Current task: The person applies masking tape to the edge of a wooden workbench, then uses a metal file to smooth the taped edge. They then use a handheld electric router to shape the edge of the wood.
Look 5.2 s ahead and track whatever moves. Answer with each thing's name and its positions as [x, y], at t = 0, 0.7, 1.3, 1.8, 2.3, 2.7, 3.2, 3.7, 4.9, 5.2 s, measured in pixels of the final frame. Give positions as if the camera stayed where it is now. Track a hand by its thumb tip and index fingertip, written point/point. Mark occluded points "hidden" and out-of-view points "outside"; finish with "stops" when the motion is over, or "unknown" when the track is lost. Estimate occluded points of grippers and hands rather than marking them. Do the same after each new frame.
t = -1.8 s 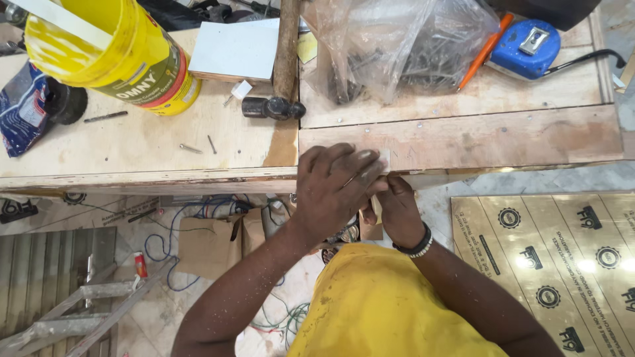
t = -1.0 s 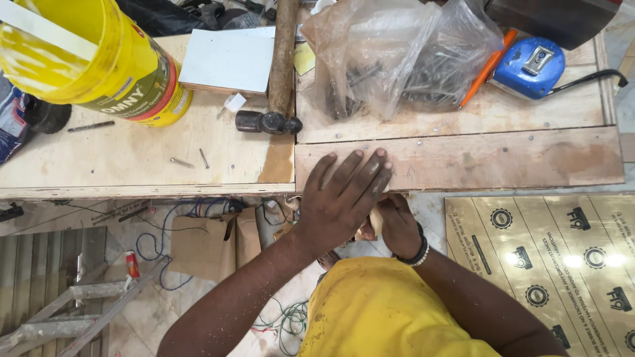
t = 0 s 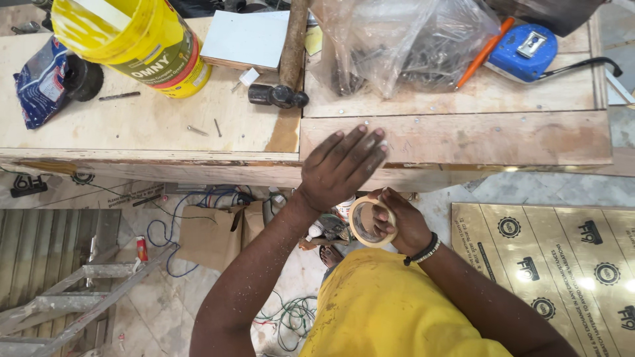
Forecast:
roll of masking tape: [372, 221] [435, 218] [430, 183] [431, 190] [403, 200] [426, 222] [433, 225] [434, 229] [472, 237] [504, 226]
left hand: [376, 158]/[384, 144] [438, 221]/[440, 210] [445, 151]/[445, 136] [455, 167]/[460, 123] [453, 159]/[458, 129] [451, 163]/[461, 139] [453, 168]/[453, 141] [446, 161]/[443, 145] [511, 173]/[494, 148] [555, 216]/[527, 167]
right hand: [388, 193]/[372, 199] [422, 237]/[452, 191] [425, 174]/[414, 181] [436, 179]/[420, 177] [428, 166]/[421, 177] [448, 194]/[431, 198] [451, 199]/[435, 202] [453, 204]/[436, 205] [481, 218]/[463, 220] [488, 245]/[508, 194]

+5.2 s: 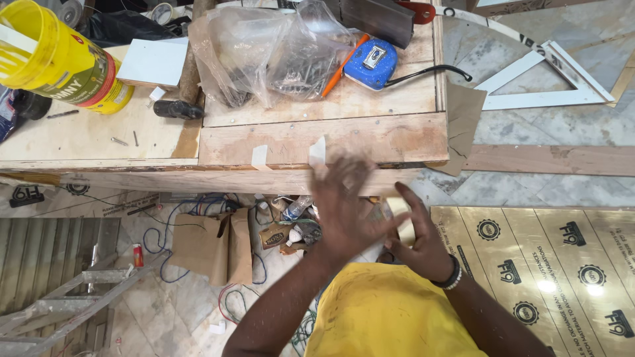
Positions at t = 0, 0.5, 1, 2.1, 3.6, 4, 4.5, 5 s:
roll of masking tape: [398, 221] [393, 209] [396, 202] [377, 216] [395, 226] [398, 223] [402, 232] [415, 231]
left hand: [411, 209]/[376, 164] [401, 159]/[393, 155] [410, 179]/[402, 149] [408, 166]/[405, 145] [395, 180]/[378, 166] [401, 184]/[391, 162] [413, 182]/[402, 157] [433, 221]/[418, 181]
right hand: [386, 239]/[400, 190] [398, 200]/[382, 183] [402, 182]/[389, 174] [400, 185]/[382, 187] [406, 212]/[387, 197] [397, 230]/[394, 191] [403, 239]/[396, 203] [403, 248]/[421, 202]

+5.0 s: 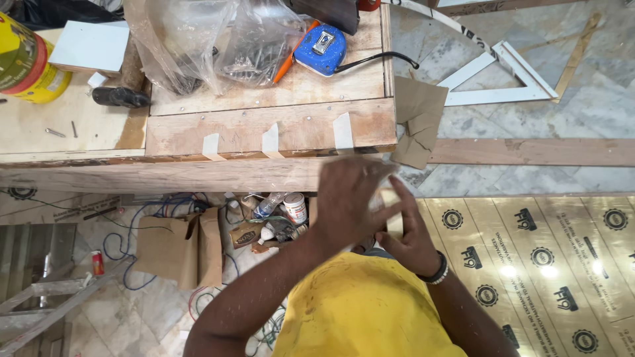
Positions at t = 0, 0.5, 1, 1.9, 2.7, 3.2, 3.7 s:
roll of masking tape: [389, 214] [407, 220] [387, 236] [294, 241] [300, 90] [335, 58] [339, 67]
left hand: [405, 202]/[390, 162] [402, 211]/[393, 207] [214, 198]/[223, 177] [102, 160]/[115, 153] [165, 144]/[180, 138] [220, 124]/[235, 126] [240, 127]/[261, 131]
right hand: [378, 233]/[394, 186] [412, 235]/[400, 187] [383, 254]/[363, 229] [258, 264]/[252, 237] [231, 127]/[204, 80] [266, 85]/[265, 59] [263, 88]/[270, 64]

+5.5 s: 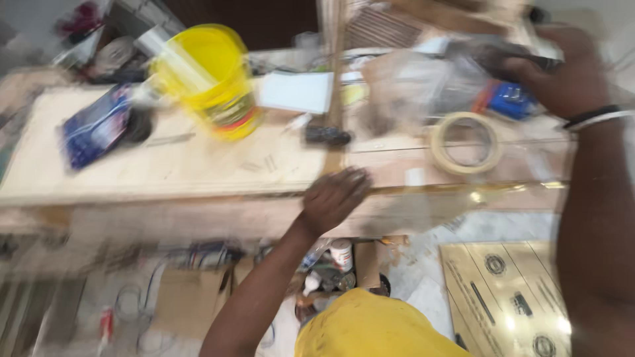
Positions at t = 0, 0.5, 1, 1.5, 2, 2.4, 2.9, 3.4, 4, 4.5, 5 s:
metal hand plane: [493, 57] [448, 136] [404, 211] [364, 283] [387, 280] [370, 278] [294, 289] [266, 280] [316, 237] [295, 217] [132, 208]
left hand: [362, 190]/[369, 178] [306, 205]/[307, 184] [216, 215]/[213, 198] [297, 220]/[318, 201] [297, 214]/[319, 202] [228, 207]/[258, 198] [162, 196]/[188, 190] [249, 271]/[260, 252] [284, 244]/[288, 227] [267, 230]/[268, 218] [118, 213]/[114, 200]

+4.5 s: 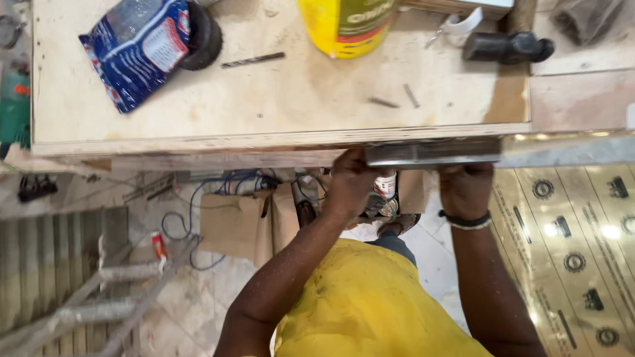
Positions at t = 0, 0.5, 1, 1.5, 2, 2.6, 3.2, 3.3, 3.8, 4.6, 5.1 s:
metal hand plane: [433, 153] [228, 169] [418, 165] [263, 161] [335, 183] [313, 168] [198, 181] [203, 191] [289, 225] [312, 218] [222, 195]
left hand: [383, 173]/[384, 158] [198, 174]/[191, 159] [366, 173]/[367, 151] [231, 173]/[230, 163] [287, 195]/[285, 179] [271, 181]/[275, 163] [159, 178]/[174, 162] [174, 176]/[189, 167] [48, 132]/[96, 112] [109, 134]/[114, 134] [45, 147]/[25, 114]
right hand: [445, 162]/[453, 154] [258, 177]/[258, 163] [423, 177]/[429, 163] [279, 174]/[283, 157] [350, 184]/[356, 166] [337, 183]/[341, 159] [221, 205]/[221, 175] [222, 223]/[223, 187] [291, 239]/[278, 229] [318, 228]/[306, 210] [217, 214]/[223, 185]

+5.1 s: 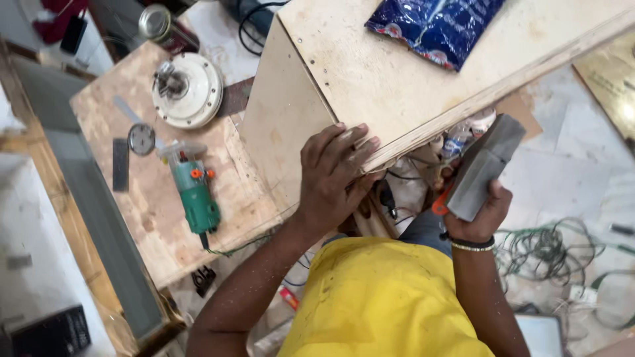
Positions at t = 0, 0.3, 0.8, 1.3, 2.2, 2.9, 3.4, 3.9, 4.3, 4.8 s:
metal hand plane: [484, 168] [454, 205] [432, 211] [434, 217] [433, 243] [431, 262] [438, 246] [461, 231] [452, 245] [441, 260]
left hand: [378, 174]/[375, 142] [374, 176]/[369, 144] [322, 226]/[310, 218] [293, 193]/[269, 191] [310, 212]/[310, 218] [357, 249]/[353, 237] [400, 183]/[378, 160] [376, 202]/[378, 171] [333, 213]/[314, 160] [322, 205]/[298, 174]
right hand: [499, 184]/[469, 162] [467, 219]/[443, 198] [448, 222]/[422, 210] [447, 223]/[424, 215] [447, 251]/[421, 235] [441, 270]/[420, 251] [449, 252]/[425, 239] [471, 244]/[449, 225] [462, 256]/[442, 234] [452, 270]/[433, 248]

